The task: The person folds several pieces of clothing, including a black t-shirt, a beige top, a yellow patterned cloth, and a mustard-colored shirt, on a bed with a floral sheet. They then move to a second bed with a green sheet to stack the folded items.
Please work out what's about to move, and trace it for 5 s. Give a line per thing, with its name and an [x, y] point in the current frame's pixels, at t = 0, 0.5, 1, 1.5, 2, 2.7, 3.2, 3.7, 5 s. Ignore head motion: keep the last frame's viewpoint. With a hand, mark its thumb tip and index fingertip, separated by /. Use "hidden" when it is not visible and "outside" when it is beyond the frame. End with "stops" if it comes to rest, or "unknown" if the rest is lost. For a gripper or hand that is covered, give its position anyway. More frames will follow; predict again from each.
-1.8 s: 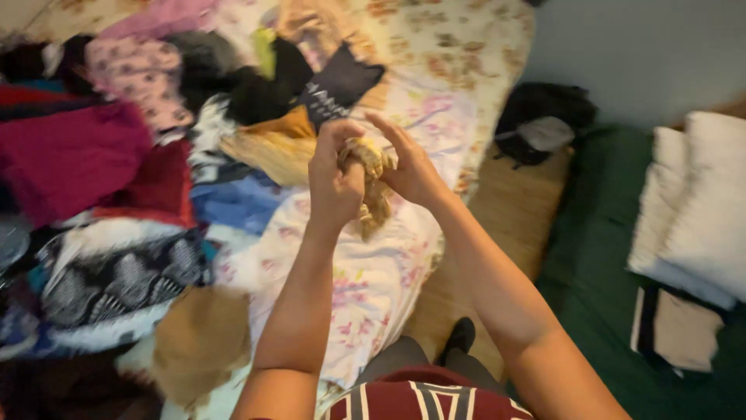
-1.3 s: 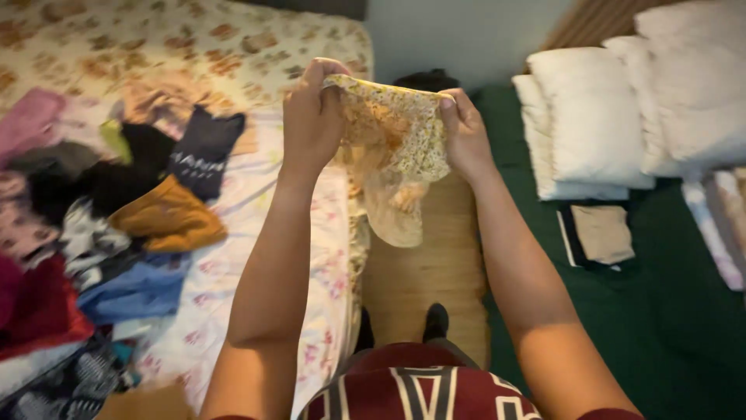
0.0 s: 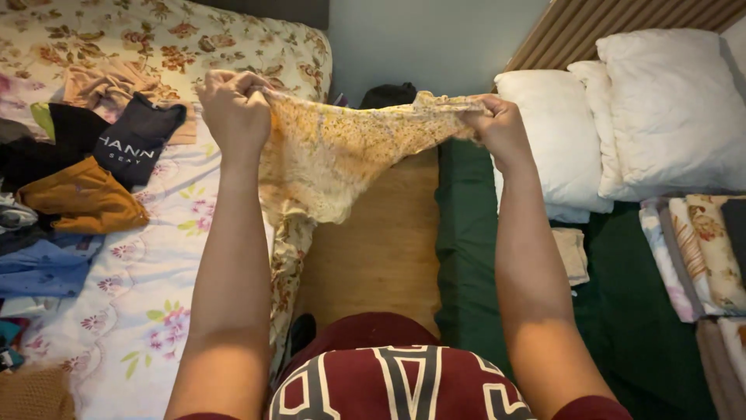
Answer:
yellow floral patterned garment: [350, 142] [409, 150] [412, 141] [391, 141] [392, 149] [400, 156] [406, 167] [417, 171] [392, 192]
left hand: [252, 95]/[269, 93] [382, 171]/[375, 143] [411, 175]/[394, 161] [378, 161]/[376, 149] [383, 159]/[379, 153] [386, 164]/[383, 158] [392, 172]/[384, 172] [365, 196]/[361, 183] [285, 218]/[291, 210]
right hand: [462, 115]/[464, 115] [429, 107]/[421, 96] [421, 137]/[421, 112] [407, 122]/[408, 102] [417, 153]/[405, 100] [419, 133]/[418, 111] [440, 125]/[450, 116] [475, 109]/[474, 102] [492, 117]/[488, 121]

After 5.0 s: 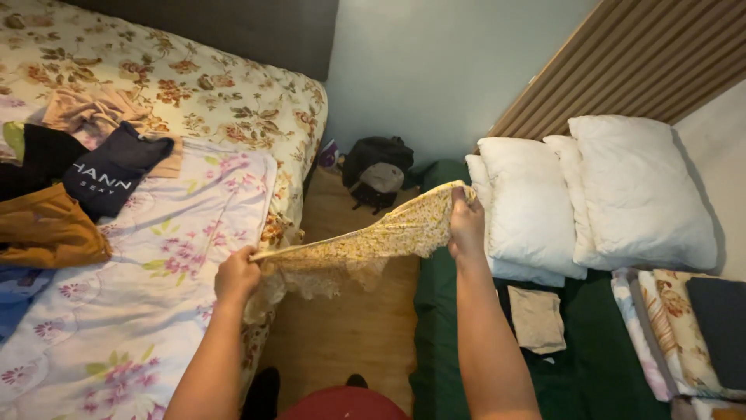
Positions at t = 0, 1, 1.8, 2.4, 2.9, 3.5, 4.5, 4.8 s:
yellow floral patterned garment: [364, 247] [358, 258] [321, 248] [325, 259] [322, 253] [336, 270] [334, 270] [324, 268]
left hand: [253, 265]/[261, 256] [230, 253]/[224, 252] [209, 214]/[209, 217] [228, 237]/[237, 220] [248, 253]/[236, 243] [249, 229]/[264, 229] [273, 229]/[290, 223] [283, 211]/[300, 175]
right hand: [461, 186]/[458, 189] [473, 215]/[471, 205] [412, 231]/[411, 230] [430, 258]/[407, 262] [404, 254]/[422, 254] [425, 251]/[426, 243] [394, 272]/[382, 259] [377, 301]/[348, 290]

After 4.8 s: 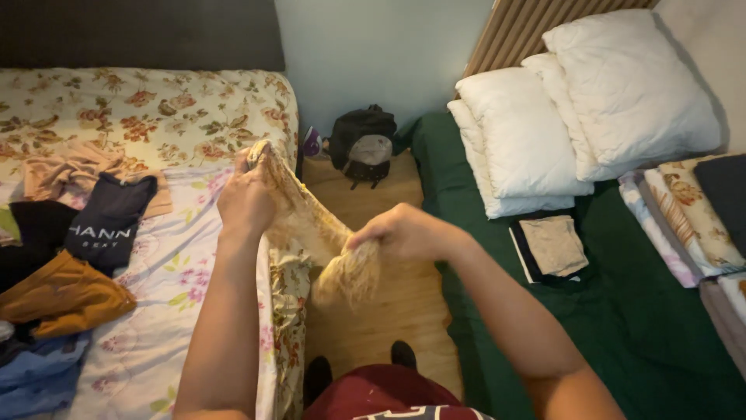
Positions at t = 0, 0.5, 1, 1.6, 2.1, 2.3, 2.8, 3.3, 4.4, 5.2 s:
yellow floral patterned garment: [321, 233] [322, 238] [329, 232] [327, 255] [314, 234] [307, 229] [313, 226] [315, 222] [299, 242] [304, 230]
left hand: [263, 192]/[268, 150] [292, 167]/[295, 133] [292, 197]/[313, 182] [320, 238]/[307, 232] [290, 213]/[284, 212] [285, 210]/[275, 206] [278, 202]/[268, 196] [281, 209]/[277, 196] [281, 195]/[275, 184] [296, 257]/[285, 232]
right hand: [379, 248]/[349, 245] [327, 295]/[307, 307] [328, 212]/[322, 199] [321, 217]/[339, 213] [344, 247]/[342, 218] [350, 232]/[347, 212] [355, 212]/[354, 201] [360, 206]/[358, 176] [325, 251]/[326, 235] [306, 234]/[311, 238]

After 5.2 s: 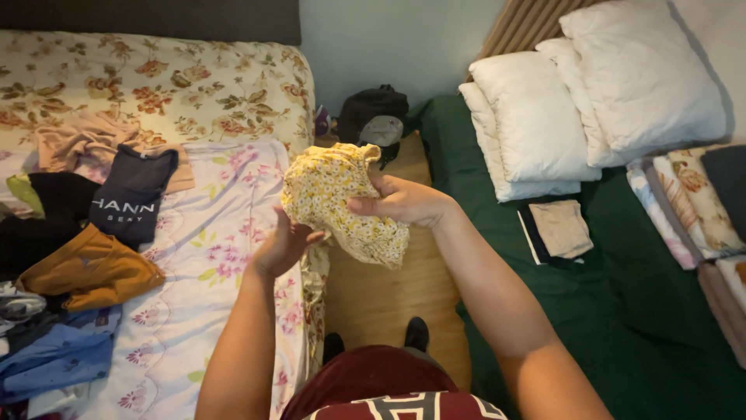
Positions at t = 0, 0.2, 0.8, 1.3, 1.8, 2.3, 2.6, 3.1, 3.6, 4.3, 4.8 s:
yellow floral patterned garment: [340, 201] [335, 212] [329, 218] [297, 217] [282, 213] [304, 214] [312, 225] [299, 235] [232, 251] [277, 296] [273, 293]
left hand: [315, 231]/[305, 205] [252, 219]/[314, 192] [295, 212]/[297, 198] [255, 199]/[255, 200] [249, 198]/[245, 181] [287, 219]/[272, 181] [291, 223]/[277, 189] [280, 240]/[261, 208] [239, 294]/[219, 262] [286, 327]/[269, 340] [285, 320]/[277, 337]
right hand: [343, 204]/[346, 209] [338, 204]/[336, 205] [344, 209]/[340, 208] [321, 194]/[320, 190] [298, 184]/[311, 175] [340, 204]/[329, 176] [343, 213]/[332, 182] [323, 222]/[313, 186] [285, 269]/[273, 261] [321, 320]/[334, 304] [327, 320]/[332, 311]

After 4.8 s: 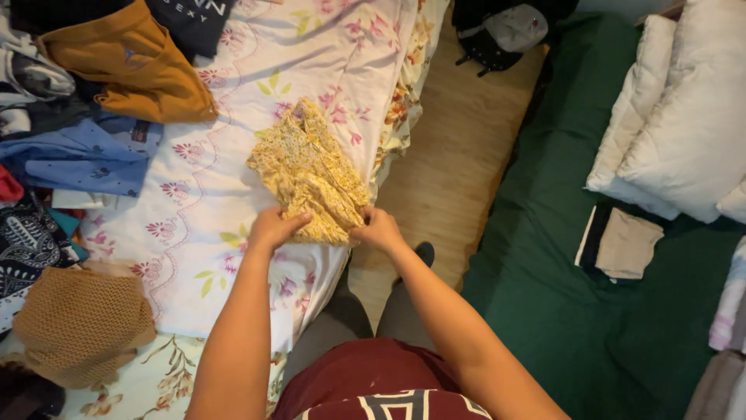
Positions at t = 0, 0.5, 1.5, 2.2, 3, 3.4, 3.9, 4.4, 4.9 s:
yellow floral patterned garment: [309, 175] [311, 167] [315, 172] [307, 175] [295, 152] [299, 152] [308, 161] [308, 166] [311, 169]
left hand: [310, 215]/[292, 222] [317, 199]/[301, 173] [312, 203]/[294, 167] [322, 240]/[334, 217] [271, 165]/[271, 169] [276, 167]/[275, 166] [270, 171]/[268, 179] [281, 187]/[278, 192] [288, 193]/[284, 195]
right hand: [349, 233]/[358, 225] [355, 213]/[369, 187] [356, 227]/[362, 207] [369, 227]/[361, 193] [333, 156]/[336, 151] [335, 136]/[336, 145] [357, 149]/[356, 159] [341, 173]/[349, 172] [350, 178]/[355, 179]

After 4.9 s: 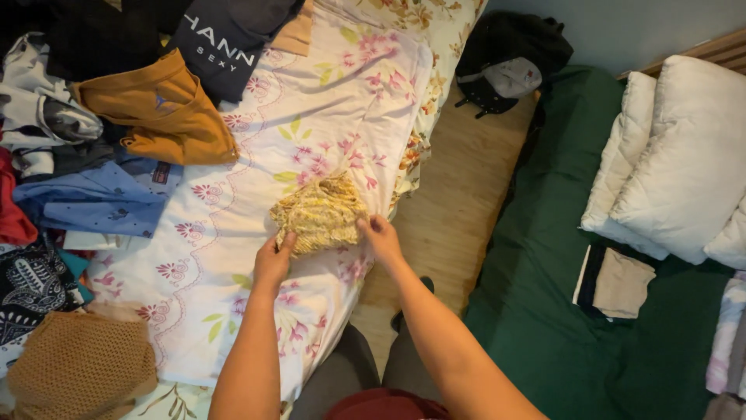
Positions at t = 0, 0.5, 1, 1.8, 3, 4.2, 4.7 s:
yellow floral patterned garment: [318, 213] [322, 213] [340, 221] [507, 311] [691, 388] outside outside
left hand: [295, 237]/[290, 238] [304, 230]/[285, 238] [308, 229]/[283, 201] [505, 320]/[511, 298] [701, 359]/[702, 365] outside outside
right hand: [356, 224]/[361, 224] [356, 219]/[362, 222] [377, 209]/[394, 202] [530, 315]/[515, 300] outside/[700, 416] outside outside

